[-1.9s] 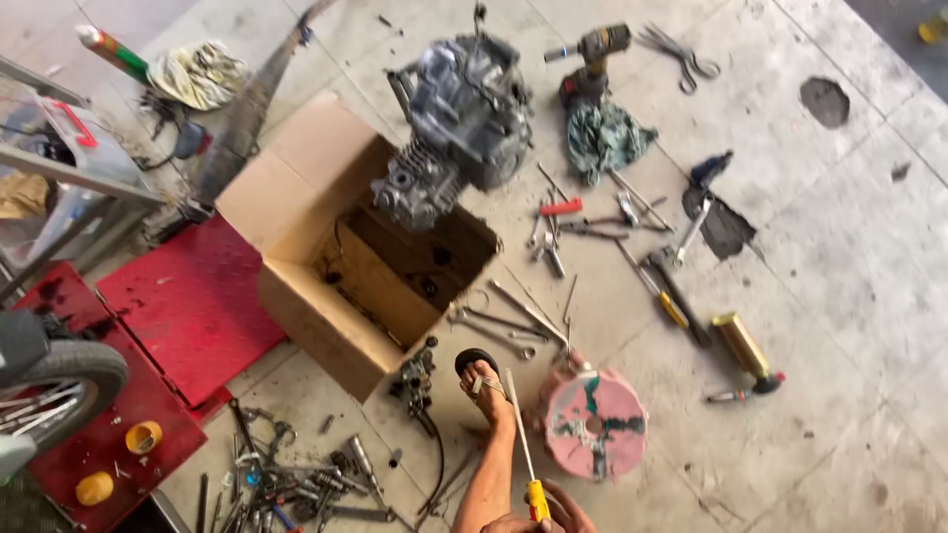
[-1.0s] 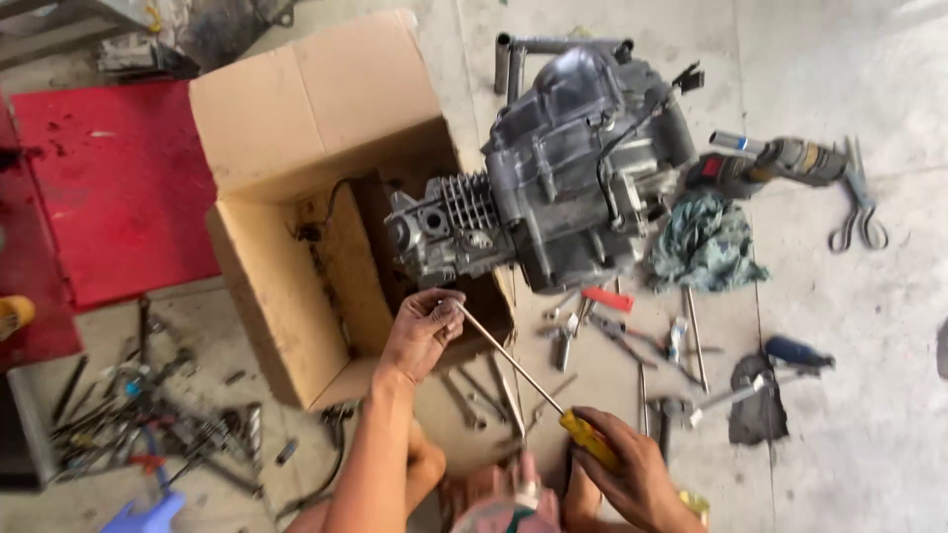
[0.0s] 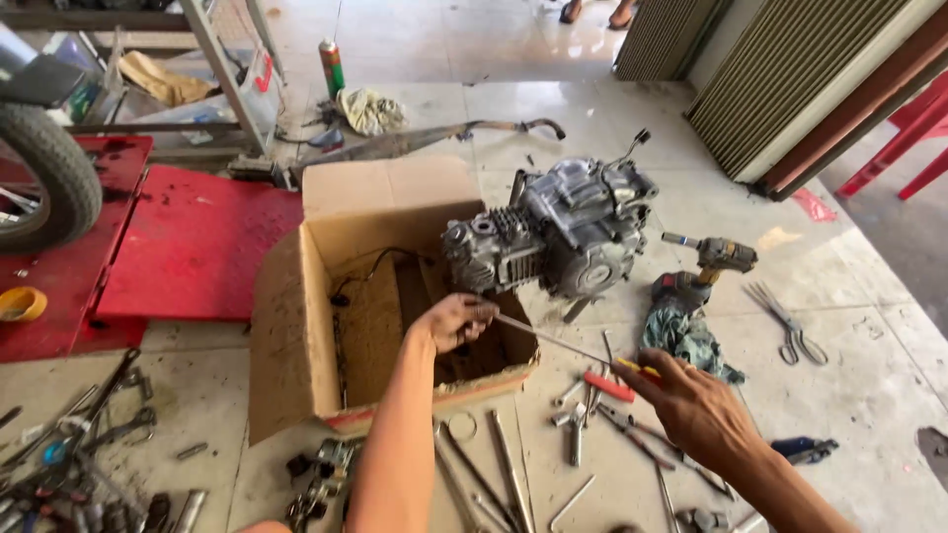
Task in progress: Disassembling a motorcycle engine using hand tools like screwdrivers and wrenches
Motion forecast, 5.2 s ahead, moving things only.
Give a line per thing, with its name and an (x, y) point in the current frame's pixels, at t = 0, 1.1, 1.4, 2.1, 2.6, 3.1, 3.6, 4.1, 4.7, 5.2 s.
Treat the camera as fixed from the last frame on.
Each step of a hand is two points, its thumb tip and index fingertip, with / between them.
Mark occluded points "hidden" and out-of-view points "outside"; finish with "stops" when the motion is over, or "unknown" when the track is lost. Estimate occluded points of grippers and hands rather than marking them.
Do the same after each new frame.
long screwdriver with yellow and red handle: (581, 352) (502, 344) (499, 338) (501, 347) (501, 345) (508, 341) (495, 349) (498, 343) (508, 343) (504, 332)
left hand: (491, 310)/(495, 315) (470, 262)/(486, 262) (474, 276)/(492, 275) (489, 286)/(488, 292) (488, 283)/(489, 296) (492, 284)/(500, 288) (491, 288)/(490, 296) (487, 291)/(484, 299) (483, 282)/(492, 289) (487, 278)/(472, 266)
right hand: (652, 392)/(616, 359) (520, 412)/(524, 373) (519, 391)/(527, 360) (494, 418)/(537, 366) (527, 413)/(548, 380) (567, 394)/(542, 385) (493, 426)/(532, 368) (520, 411)/(538, 378) (564, 382)/(530, 411) (534, 374)/(537, 357)

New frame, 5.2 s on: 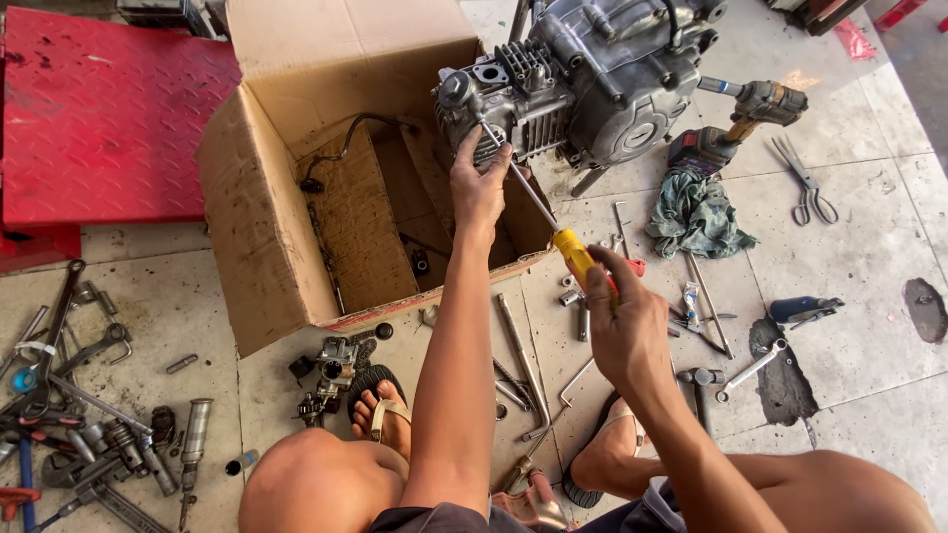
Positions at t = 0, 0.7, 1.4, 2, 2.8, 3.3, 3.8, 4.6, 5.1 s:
long screwdriver with yellow and red handle: (548, 218) (539, 220) (549, 262) (556, 276) (537, 268) (538, 269) (543, 262) stops
left hand: (509, 146)/(485, 130) (500, 151)/(481, 135) (450, 161)/(442, 155) (483, 179)/(487, 184) (503, 193)/(494, 171) (513, 204)/(502, 204) (523, 204)/(523, 206) stops
right hand: (593, 269)/(590, 246) (541, 291)/(554, 282) (587, 310)/(583, 286) (591, 341)/(596, 302) (593, 301)/(560, 304) (549, 330)/(579, 292) (568, 322)/(589, 290) (602, 314)/(569, 313) (604, 302)/(579, 296)

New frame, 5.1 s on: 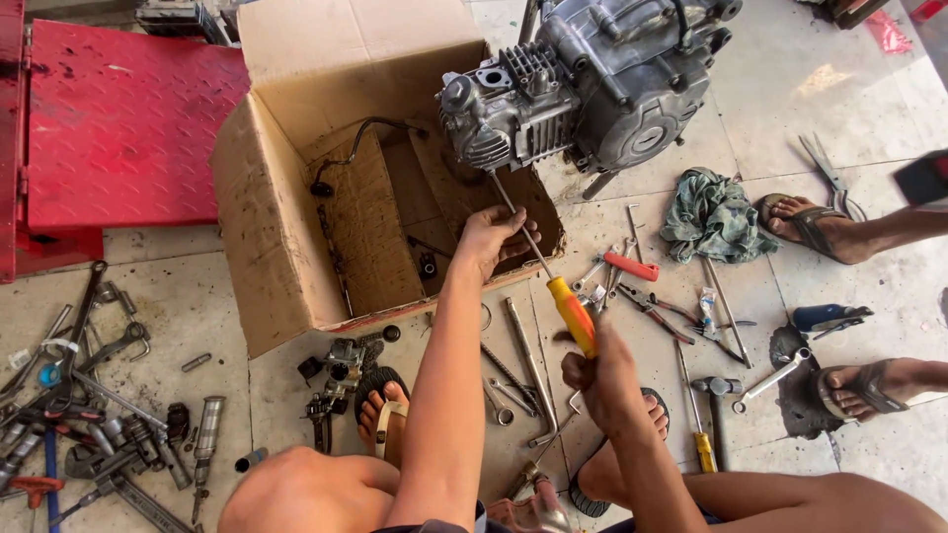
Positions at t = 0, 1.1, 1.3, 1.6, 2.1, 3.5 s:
long screwdriver with yellow and red handle: (545, 268) (523, 263) (530, 267) (527, 268) (529, 260) (529, 240)
left hand: (525, 212)/(522, 213) (537, 265)/(573, 268) (549, 271)/(556, 295) (554, 270)/(562, 296) (561, 271)/(570, 278) (550, 246)/(564, 268)
right hand: (608, 312)/(583, 305) (528, 282)/(533, 315) (546, 289)/(540, 332) (547, 282)/(543, 324) (551, 280)/(538, 316) (551, 265)/(552, 282)

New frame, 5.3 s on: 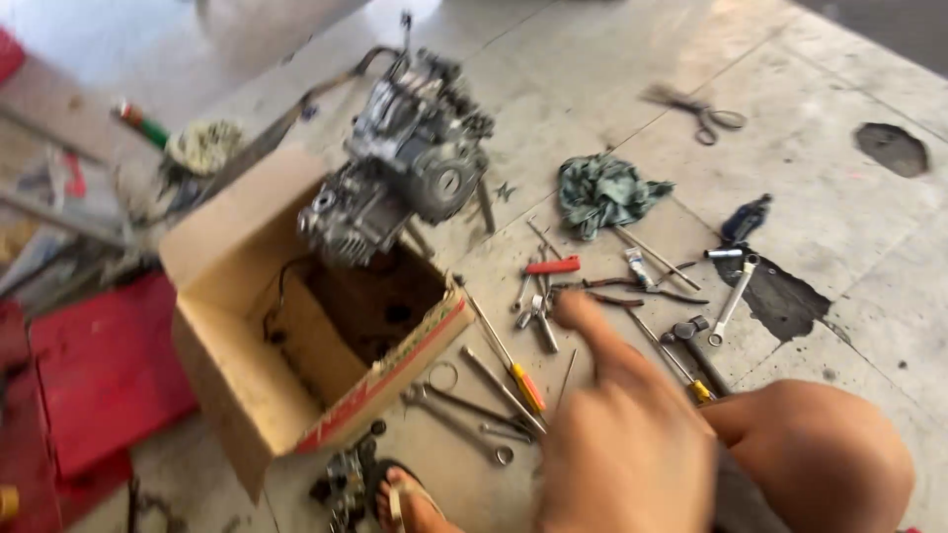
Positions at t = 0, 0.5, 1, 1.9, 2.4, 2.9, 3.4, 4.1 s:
small dark cylindrical engine part: hidden hidden (567, 232) (547, 183) (372, 162) (374, 167) (336, 188) (330, 194)
left hand: (603, 390)/(609, 367) (301, 245)/(295, 247) (303, 221)/(296, 217) (321, 222)/(316, 217) (342, 227)/(341, 215) (330, 213)/(330, 200) (343, 199)/(343, 182) (349, 189)/(346, 183)
right hand: (539, 330)/(549, 326) (587, 274)/(586, 270) (566, 239)/(562, 231) (538, 176)/(535, 171) (379, 169)/(387, 174) (377, 179)/(386, 175) (339, 183)/(335, 181) (487, 186)/(484, 184)

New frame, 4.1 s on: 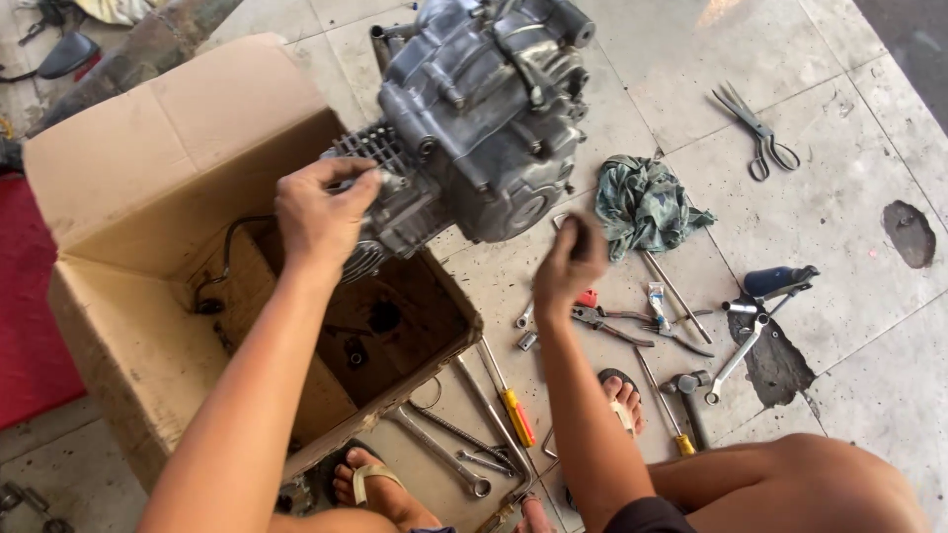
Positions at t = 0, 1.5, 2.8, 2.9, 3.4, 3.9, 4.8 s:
dark metal socket tool: (579, 237) (401, 93) (387, 141) (384, 140) (391, 136) (388, 141) (397, 143)
small dark cylindrical engine part: (345, 184) (360, 192) (359, 194) (355, 195) (351, 198) (350, 199) (342, 204)
left hand: (378, 182)/(373, 170) (379, 197)/(372, 175) (377, 192)/(372, 176) (375, 193)/(371, 178) (372, 198)/(366, 180) (372, 198)/(364, 183) (365, 202)/(359, 186)
right hand: (569, 218)/(563, 211) (369, 151)/(385, 115) (363, 176)/(363, 177) stops

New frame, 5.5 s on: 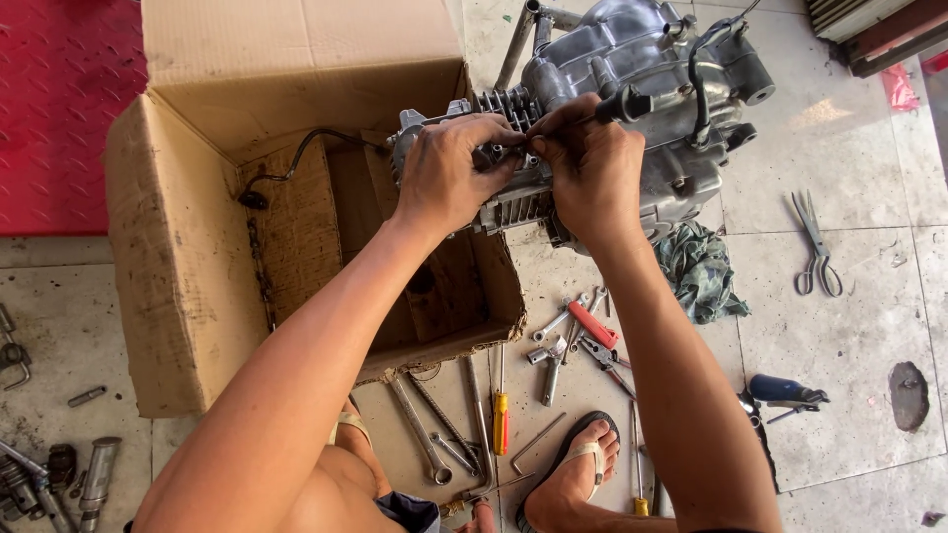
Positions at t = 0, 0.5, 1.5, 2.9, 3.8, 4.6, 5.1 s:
dark metal socket tool: (592, 117) (604, 117) (595, 130) (587, 137) (584, 149) (598, 133) (593, 131)

